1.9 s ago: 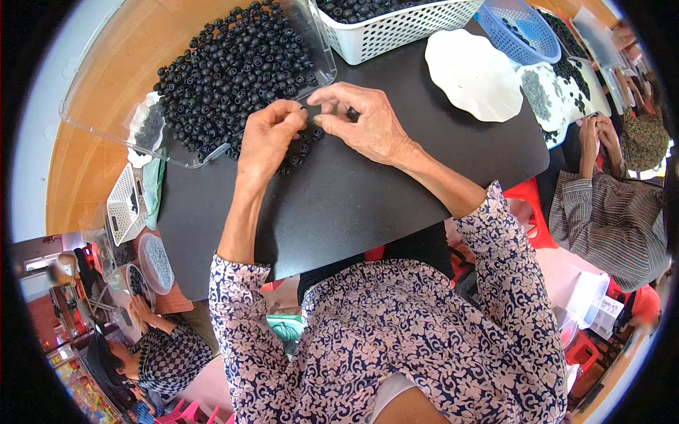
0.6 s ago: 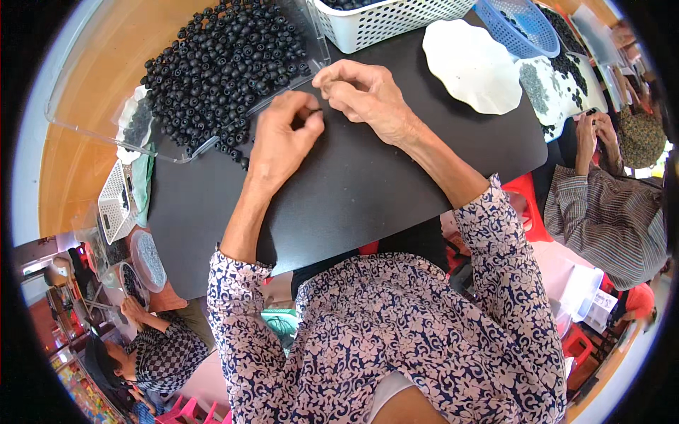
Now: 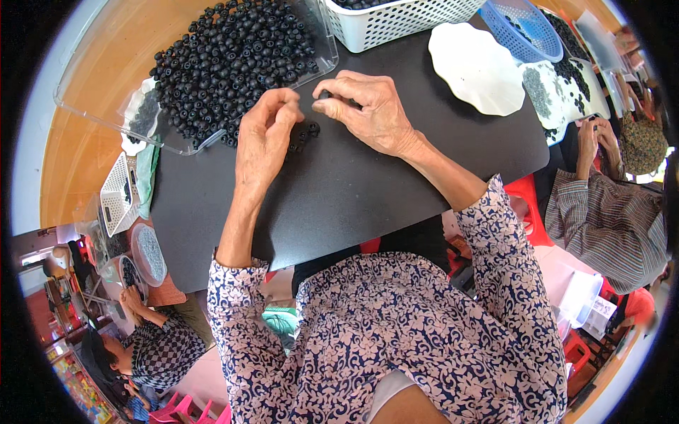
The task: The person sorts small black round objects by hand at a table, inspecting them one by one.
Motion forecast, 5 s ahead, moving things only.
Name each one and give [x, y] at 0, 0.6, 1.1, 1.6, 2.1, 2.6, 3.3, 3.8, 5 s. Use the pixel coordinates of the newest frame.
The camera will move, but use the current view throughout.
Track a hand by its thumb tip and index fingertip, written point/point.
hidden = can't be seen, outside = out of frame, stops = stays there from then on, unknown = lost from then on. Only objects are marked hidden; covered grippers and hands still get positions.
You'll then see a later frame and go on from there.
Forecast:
handful of black beads: [344, 101] [350, 99] [336, 113] [342, 103] [338, 108] [337, 119] [339, 119] [332, 118] hidden
left hand: [297, 109]/[299, 101] [301, 106]/[307, 99] [303, 105]/[308, 100] [304, 144]/[305, 129] [299, 113]/[299, 98] [310, 114]/[313, 106] [296, 111]/[293, 99] [287, 108]/[290, 99] [287, 111]/[286, 98]
right hand: [318, 109]/[315, 92] [320, 110]/[312, 96] [313, 126]/[307, 105] [314, 115]/[311, 100] [313, 124]/[304, 108] [313, 131]/[300, 115] [311, 124]/[303, 107] [309, 137]/[304, 119] [301, 132]/[298, 114]

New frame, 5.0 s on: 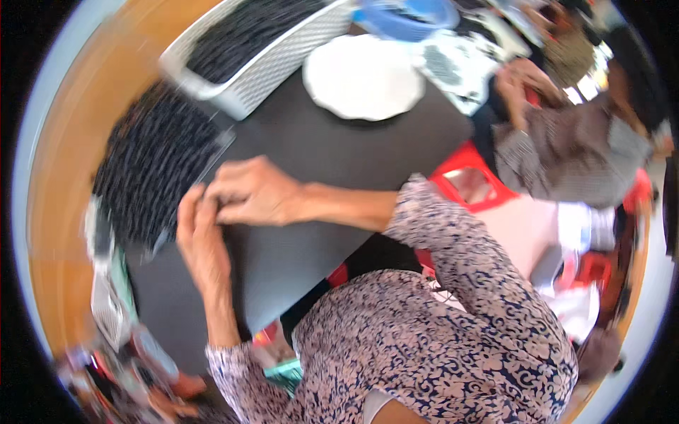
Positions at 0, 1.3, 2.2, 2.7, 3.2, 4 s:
handful of black beads: hidden [249, 177] [244, 193] [244, 186] [249, 205] [258, 180]
left hand: [207, 199]/[203, 186] [212, 225]/[202, 216] [199, 239]/[195, 227] [230, 251]/[221, 236] [222, 204]/[218, 188] [224, 181]/[233, 166]
right hand: [223, 214]/[214, 199] [226, 195]/[235, 199] [231, 216]/[223, 201] [227, 199]/[224, 196] [237, 226]/[224, 208] [252, 199]/[242, 187]

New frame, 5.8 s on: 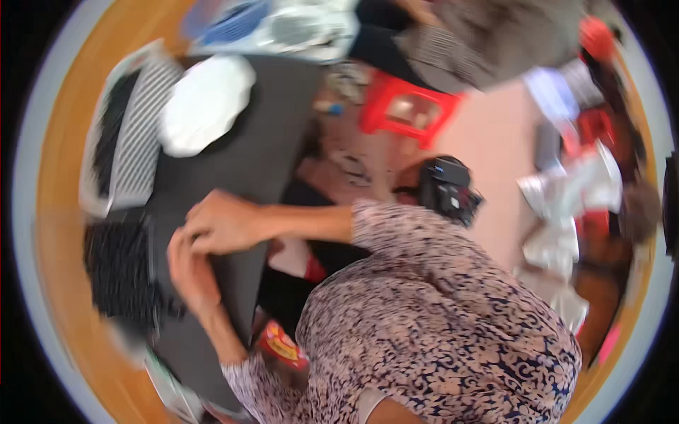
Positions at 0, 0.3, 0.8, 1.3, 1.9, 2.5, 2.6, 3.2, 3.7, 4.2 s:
handful of black beads: hidden [232, 211] [227, 230] [201, 264] [205, 266] [207, 268] [207, 271] [104, 127] hidden hidden
left hand: [182, 246]/[181, 230] [213, 275]/[204, 263] [198, 295]/[186, 293] [189, 273]/[180, 263] [191, 284]/[182, 274] [194, 287]/[182, 276] [196, 287]/[182, 275] [205, 284]/[198, 273] [166, 304]/[153, 298] [180, 307]/[172, 298]
right hand: [197, 252]/[187, 246] [217, 224]/[212, 224] [212, 243]/[209, 243] [203, 282]/[190, 277] [205, 285]/[195, 280] [210, 292]/[197, 286] [214, 294]/[199, 288] [96, 156]/[94, 149] [104, 210]/[97, 205] [181, 241]/[179, 238]

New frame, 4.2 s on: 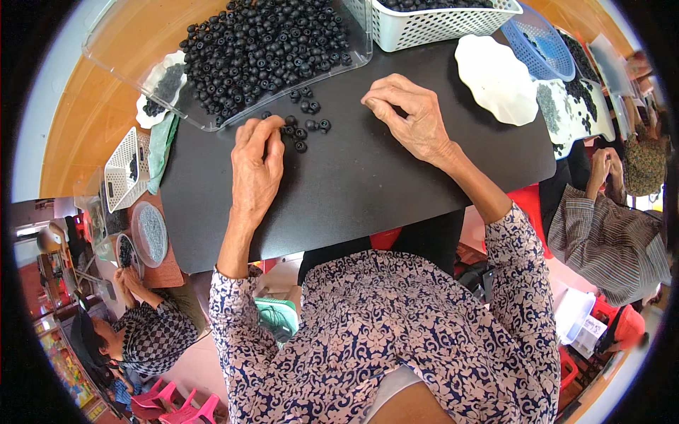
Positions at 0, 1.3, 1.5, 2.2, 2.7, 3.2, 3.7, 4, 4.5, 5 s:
handful of black beads: hidden [359, 102] [377, 112] [355, 130] [362, 130] [375, 126] [359, 162] [367, 139] [373, 121] [361, 134]
left hand: [277, 135]/[281, 120] [302, 133]/[299, 112] [320, 129]/[319, 109] [331, 122]/[327, 106] [316, 114]/[310, 112] [330, 125]/[328, 122] [322, 158]/[329, 156] [291, 137]/[288, 121] [286, 133]/[284, 121] [322, 124]/[316, 104]
right hand: [371, 103]/[368, 99] [351, 114]/[348, 104] [352, 116]/[344, 103] [337, 137]/[334, 118] [337, 140]/[337, 125] [345, 132]/[337, 110] [330, 178]/[318, 157] [336, 151]/[335, 138] [346, 122]/[343, 126] [332, 151]/[323, 118]

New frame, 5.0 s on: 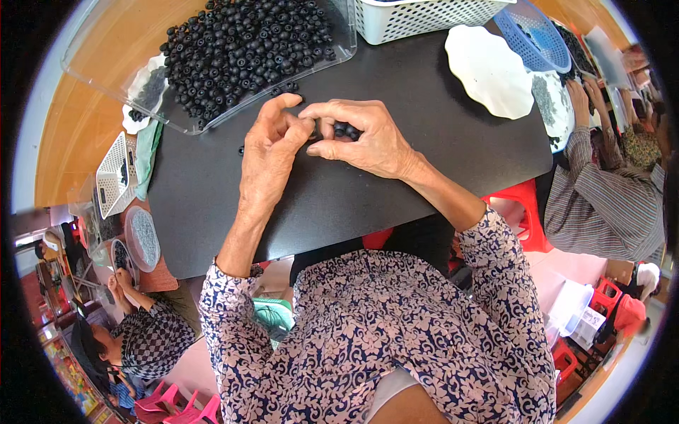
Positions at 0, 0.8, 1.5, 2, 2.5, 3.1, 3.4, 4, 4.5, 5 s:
handful of black beads: [346, 130] [357, 132] [337, 138] [362, 120] [337, 143] [346, 133] [357, 128] [345, 136] [360, 119] [343, 128]
black round bead: hidden hidden hidden hidden hidden hidden [269, 167] [269, 167] [269, 167] [280, 155]
left hand: [306, 121]/[300, 100] [291, 150]/[285, 132] [310, 140]/[307, 126] [244, 150]/[239, 136] [296, 149]/[305, 144] [241, 137]/[243, 130] [256, 134]/[254, 121] [300, 140]/[312, 135] [263, 145]/[263, 133] [283, 163]/[280, 149]
right hand: [317, 148]/[306, 115] [327, 141]/[319, 138] [324, 147]/[315, 129] [339, 125]/[325, 128] [312, 166]/[294, 138] [322, 148]/[317, 136] [330, 132]/[323, 137] [313, 158]/[303, 133] [327, 124]/[320, 119] [322, 135]/[313, 129]

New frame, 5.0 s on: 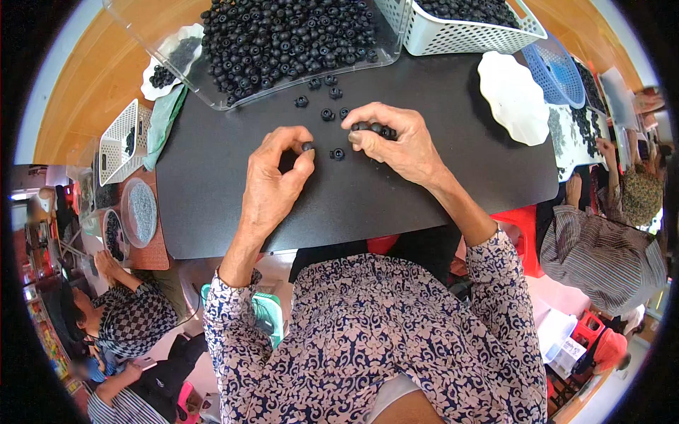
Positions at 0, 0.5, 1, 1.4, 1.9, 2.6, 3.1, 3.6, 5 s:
handful of black beads: [377, 129] [379, 131] [383, 126] [371, 134] [370, 133] [382, 132] [385, 129] [410, 108] [373, 130]
black round bead: [337, 155] [337, 155] [337, 155] [337, 155] [337, 155] [338, 139] [357, 120] hidden hidden
black round bead: [308, 146] [345, 132] [345, 130] [350, 129] [351, 130] hidden hidden hidden hidden
black round bead: [345, 112] [345, 112] [345, 112] [345, 112] [345, 112] [345, 112] [345, 112] [344, 109] [351, 127]
left hand: [309, 155]/[308, 140] [338, 130]/[344, 120] [336, 131]/[345, 120] [338, 125]/[343, 115] [322, 132]/[320, 122] [333, 135]/[343, 134] [329, 123]/[335, 125] [344, 117]/[349, 102] [327, 112]/[330, 100]
right hand: [355, 133]/[346, 126] [351, 130]/[339, 119] [352, 126]/[341, 116] [346, 143]/[339, 116] [346, 145]/[343, 125] [351, 142]/[345, 124] [354, 133]/[352, 114] [382, 100]/[370, 97] [346, 143]/[344, 121]

